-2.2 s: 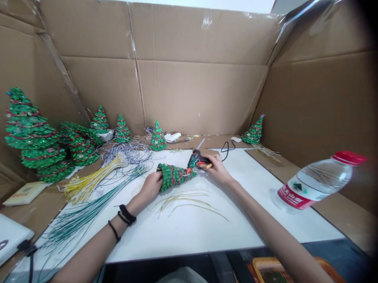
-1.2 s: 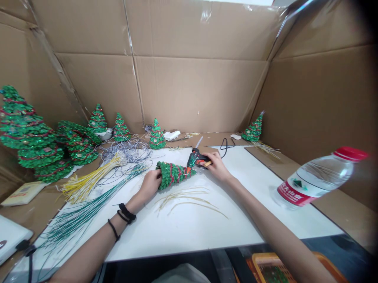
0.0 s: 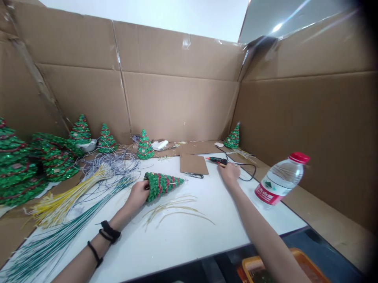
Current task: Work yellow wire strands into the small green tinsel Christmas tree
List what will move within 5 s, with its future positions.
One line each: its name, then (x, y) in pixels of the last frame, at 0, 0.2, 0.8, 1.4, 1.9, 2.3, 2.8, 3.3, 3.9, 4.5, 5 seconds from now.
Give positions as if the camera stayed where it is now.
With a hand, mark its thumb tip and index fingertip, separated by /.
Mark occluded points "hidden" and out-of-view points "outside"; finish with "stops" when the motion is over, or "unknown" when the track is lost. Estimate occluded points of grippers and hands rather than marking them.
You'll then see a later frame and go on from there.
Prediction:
wooden-handled craft awl: (190, 177) (188, 178) (184, 184) (183, 186) (179, 188) (182, 184) stops
right hand: (220, 165)/(226, 166) (217, 163)/(225, 163) (177, 179)/(182, 187) (176, 181)/(178, 187) (172, 181)/(173, 187) (174, 178)/(176, 182) (171, 184)/(168, 180) (169, 186)/(169, 180) stops

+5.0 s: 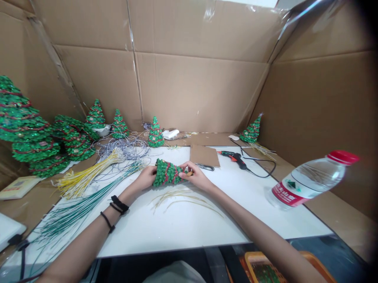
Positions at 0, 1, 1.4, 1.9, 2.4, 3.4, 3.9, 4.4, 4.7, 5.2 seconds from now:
wooden-handled craft awl: (189, 173) (188, 172) (188, 172) (214, 165) (210, 168) (209, 179) (205, 179) (205, 177) (206, 171) (205, 174)
left hand: (161, 176)/(164, 179) (163, 176)/(166, 178) (159, 161)/(167, 168) (165, 165)/(168, 165) (168, 164)/(171, 165) (170, 165)/(174, 164) (171, 164)/(175, 167) (172, 165)/(176, 167) (171, 166)/(176, 167) (171, 167)/(176, 170)
right hand: (179, 174)/(180, 170) (180, 172)/(180, 169) (179, 173)/(179, 169) (202, 156)/(199, 170) (199, 160)/(194, 172) (194, 172)/(192, 183) (191, 170)/(190, 181) (190, 169)/(189, 180) stops

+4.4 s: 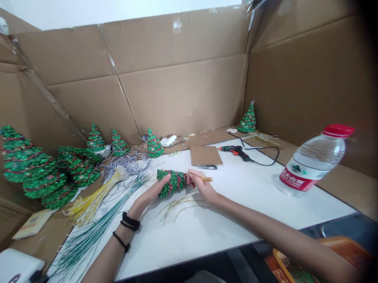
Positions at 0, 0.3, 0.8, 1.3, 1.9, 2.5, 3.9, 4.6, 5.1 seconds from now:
wooden-handled craft awl: (206, 179) (205, 173) (205, 176) (208, 172) (208, 178) (209, 179) (208, 178) (211, 169) (196, 185)
left hand: (172, 173)/(178, 174) (171, 174)/(178, 174) (171, 175)/(178, 177) (172, 178)/(177, 178) (173, 178)/(177, 180) (172, 178)/(176, 179) (173, 178)/(177, 181) stops
right hand: (190, 174)/(191, 185) (191, 170)/(190, 180) (190, 172)/(190, 182) (193, 171)/(192, 180) (192, 174)/(191, 184) (193, 175)/(192, 183) (192, 176)/(191, 184) (196, 171)/(188, 171) (191, 186)/(183, 187)

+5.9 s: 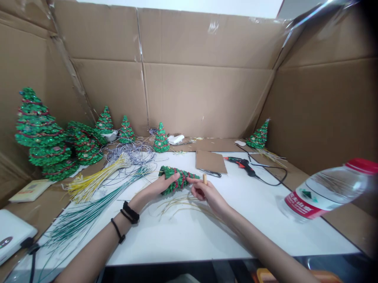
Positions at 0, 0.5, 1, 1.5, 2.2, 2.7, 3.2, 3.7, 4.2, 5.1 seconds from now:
wooden-handled craft awl: (204, 180) (205, 180) (203, 182) (206, 180) (222, 176) (220, 174) (219, 181) (218, 186) stops
left hand: (179, 173)/(182, 174) (180, 174)/(182, 176) (180, 175)/(181, 178) (179, 175)/(180, 182) (180, 170)/(180, 170) (181, 170)/(183, 170) (180, 171)/(183, 172) (178, 169)/(181, 170) (177, 169)/(178, 169) unknown
right hand: (195, 186)/(185, 181) (195, 185)/(185, 180) (194, 187)/(184, 186) (197, 184)/(187, 181) (207, 167)/(204, 176) (207, 166)/(202, 175) (205, 172)/(203, 179) (204, 174)/(201, 182) (202, 175)/(198, 185) (201, 175)/(198, 185)

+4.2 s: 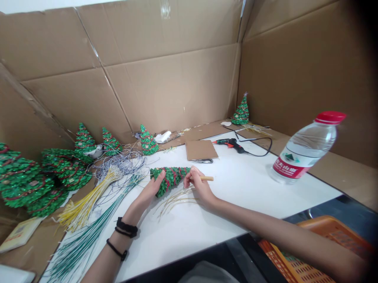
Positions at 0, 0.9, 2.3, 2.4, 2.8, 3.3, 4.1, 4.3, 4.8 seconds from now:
wooden-handled craft awl: (206, 178) (205, 177) (208, 176) (207, 179) (207, 171) (203, 170) (200, 176) (187, 183) (189, 182)
right hand: (190, 169)/(189, 179) (189, 169)/(189, 179) (190, 168)/(190, 178) (190, 169)/(189, 180) (189, 165)/(189, 175) (187, 165)/(188, 175) (195, 170)/(186, 161) (191, 183)/(177, 176) (185, 181)/(175, 181)

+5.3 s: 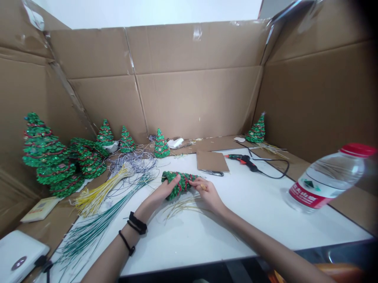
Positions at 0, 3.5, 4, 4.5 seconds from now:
wooden-handled craft awl: (203, 187) (184, 223) (200, 171) (218, 164)
single yellow wire strand: hidden hidden (192, 191) (199, 173)
right hand: (194, 185)/(190, 191) (178, 216)/(180, 219) (185, 170)/(180, 168) (200, 165)/(191, 159)

